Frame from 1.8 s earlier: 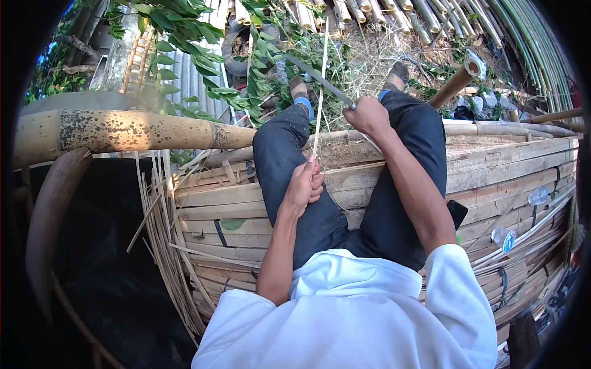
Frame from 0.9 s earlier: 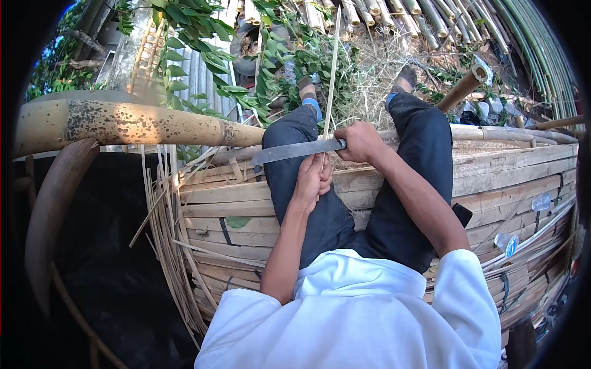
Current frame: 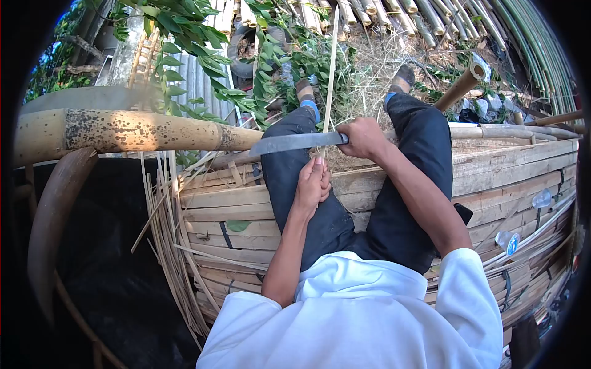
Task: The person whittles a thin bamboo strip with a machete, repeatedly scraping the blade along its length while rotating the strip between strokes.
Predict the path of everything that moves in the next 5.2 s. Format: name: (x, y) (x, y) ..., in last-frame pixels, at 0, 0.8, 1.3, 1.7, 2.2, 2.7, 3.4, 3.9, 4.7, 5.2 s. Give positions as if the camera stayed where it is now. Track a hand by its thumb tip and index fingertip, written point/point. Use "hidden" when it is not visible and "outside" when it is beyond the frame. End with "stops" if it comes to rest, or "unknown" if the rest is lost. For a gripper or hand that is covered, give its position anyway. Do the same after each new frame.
machete with dark handle: (307, 140) (337, 76) (337, 90) (359, 65) (359, 61) (372, 24) outside (379, 59) (353, 69) (356, 64)
thin pale bamboo strip: (330, 92) (337, 97) (349, 88) (351, 97) (353, 102) (357, 85) (315, 65) (320, 44) (348, 65) (343, 67)
left hand: (318, 155)/(325, 168) (323, 157)/(329, 172) (325, 168)/(331, 182) (324, 186)/(327, 199) (323, 200)/(325, 214) (322, 219)/(327, 229) (303, 167)/(312, 180) (314, 111)/(318, 122) (328, 120)/(330, 130) (326, 121)/(327, 130)
right hand: (340, 139)/(342, 135) (352, 104)/(356, 104) (355, 97)/(359, 96) (362, 85)/(364, 88) (366, 82)/(370, 83) (391, 25)/(399, 25) outside (379, 70)/(385, 75) (370, 90)/(377, 91) (373, 86)/(383, 90)

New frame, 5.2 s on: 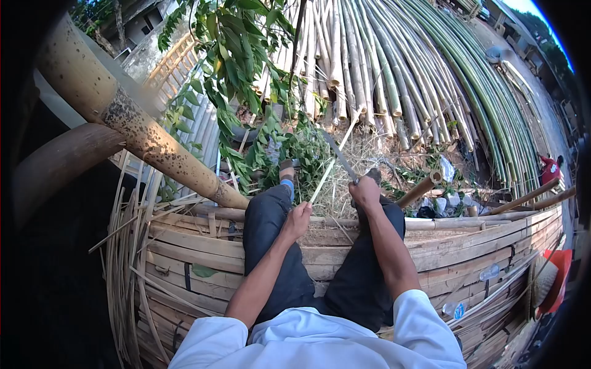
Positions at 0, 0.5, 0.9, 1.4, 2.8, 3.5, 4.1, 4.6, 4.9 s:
machete with dark handle: (343, 161) (335, 162) (387, 161) (378, 143) (404, 150) (310, 190) (310, 188) (316, 183) (354, 153)
thin pale bamboo strip: (333, 161) (332, 160) (363, 164) (347, 184) (347, 180) (343, 147) (337, 158) (336, 158) (346, 163)
left hand: (309, 202)/(307, 210) (310, 203)/(308, 210) (319, 208)/(315, 215) (320, 210)/(313, 216) (315, 205)/(315, 200) (312, 195)/(311, 194) (314, 195)/(312, 193) (313, 195)/(310, 198) (316, 201)/(313, 204)
right hand: (351, 181)/(358, 185) (346, 182)/(354, 184) (370, 168)/(367, 175) (355, 164)/(351, 172) (378, 159)/(369, 158) (333, 197)/(338, 195) (337, 195)/(342, 193) (344, 189)/(350, 190) (364, 176)/(370, 180)

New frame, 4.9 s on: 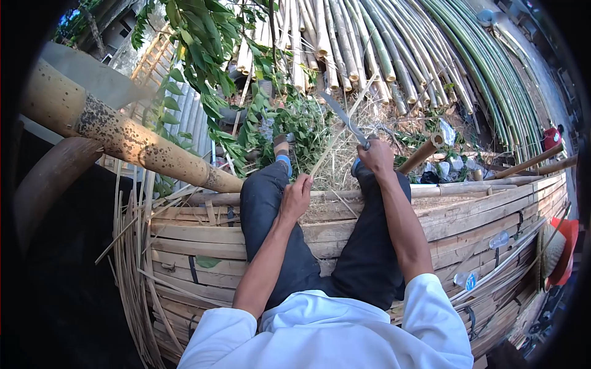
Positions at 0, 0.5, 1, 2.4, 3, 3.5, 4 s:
machete with dark handle: (347, 121) (348, 118) (376, 105) (398, 115) (306, 159) (299, 170) (302, 167)
thin pale bamboo strip: (339, 132) (342, 131) (352, 136) (352, 129) (323, 134) (331, 133) (330, 131)
right hand: (360, 144)/(367, 148) (361, 137)/(367, 140) (373, 128)/(375, 134) (377, 129)/(371, 136) (328, 171)/(331, 167) (325, 176)/(331, 174) (330, 171)/(335, 169)

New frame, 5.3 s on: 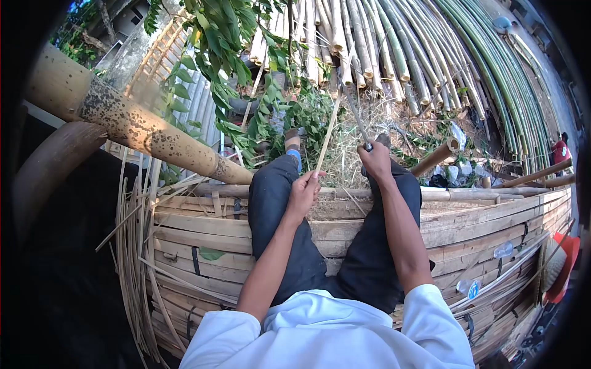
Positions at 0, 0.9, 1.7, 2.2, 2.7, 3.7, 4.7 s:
machete with dark handle: (358, 121) (310, 160) (337, 134) (331, 141) (346, 127) (357, 116) (401, 113)
thin pale bamboo strip: (326, 141) (345, 128) (349, 126) (338, 135) (339, 140) (340, 141) (346, 140)
left hand: (317, 171)/(326, 173) (321, 173)/(321, 167) (318, 180)/(317, 172) (291, 194)/(292, 183) (291, 201)/(293, 190) (292, 201)/(293, 191) (295, 198)/(295, 189)
right hand: (361, 145)/(364, 148) (340, 171)/(343, 169) (359, 153)/(363, 153) (357, 154)/(359, 152) (360, 149)/(363, 150) (367, 140)/(371, 142) (383, 126)/(383, 128)

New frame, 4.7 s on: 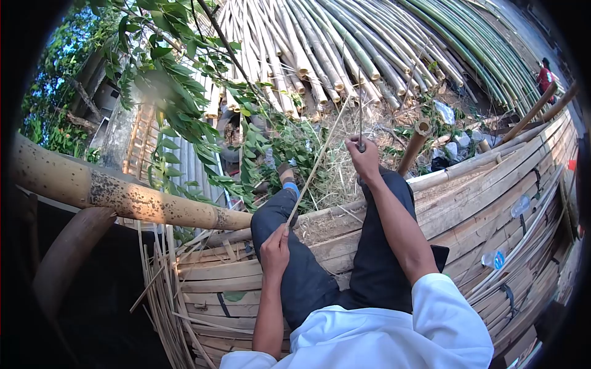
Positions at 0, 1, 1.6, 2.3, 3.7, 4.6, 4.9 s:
machete with dark handle: (360, 118) (355, 118) (334, 127) (315, 138) (293, 175) (280, 207) (299, 165)
thin pale bamboo strip: (317, 163) (307, 153) (298, 180) (270, 139) (290, 149) (290, 182) (291, 199)
left hand: (286, 229)/(284, 221) (278, 229)/(277, 222) (269, 233)/(271, 230) (299, 225)/(297, 216) (279, 197)/(282, 200) (287, 221)/(293, 232) (285, 239)/(292, 249)
right hand: (347, 137)/(349, 139) (353, 143)/(357, 149) (335, 151)/(338, 140) (314, 169)/(318, 172) (312, 187)/(318, 181) (311, 207)/(311, 200) (323, 179)/(328, 180)

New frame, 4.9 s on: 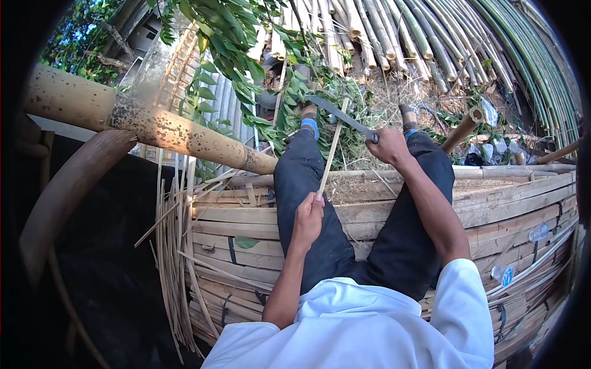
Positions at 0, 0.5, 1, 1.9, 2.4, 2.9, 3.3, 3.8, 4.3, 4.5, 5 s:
machete with dark handle: (345, 118) (348, 117) (386, 100) (315, 165) (321, 153) (354, 116) (354, 114) (313, 185) (314, 185) (331, 138) (339, 127)
thin pale bamboo strip: (332, 150) (335, 159) (327, 154) (332, 154) (330, 157) (327, 156) (325, 164) (325, 159) (328, 163) (332, 169) (331, 159)
left hand: (317, 191)/(322, 204) (323, 195)/(327, 206) (320, 190)/(325, 198) (323, 192)/(322, 184) (320, 195)/(320, 190) (318, 197)/(327, 197) (318, 196)/(328, 198) (317, 190)/(325, 197) (321, 192)/(327, 205) (324, 201)/(329, 212) (321, 193)/(326, 199)
right hand: (368, 138)/(372, 141) (370, 139)/(375, 140) (379, 123)/(381, 134) (350, 173)/(353, 169) (356, 161)/(362, 159) (372, 142)/(379, 144) (365, 137)/(368, 139) (347, 178)/(346, 172) (350, 178)/(351, 171) (358, 151)/(361, 149) (359, 147)/(361, 146)

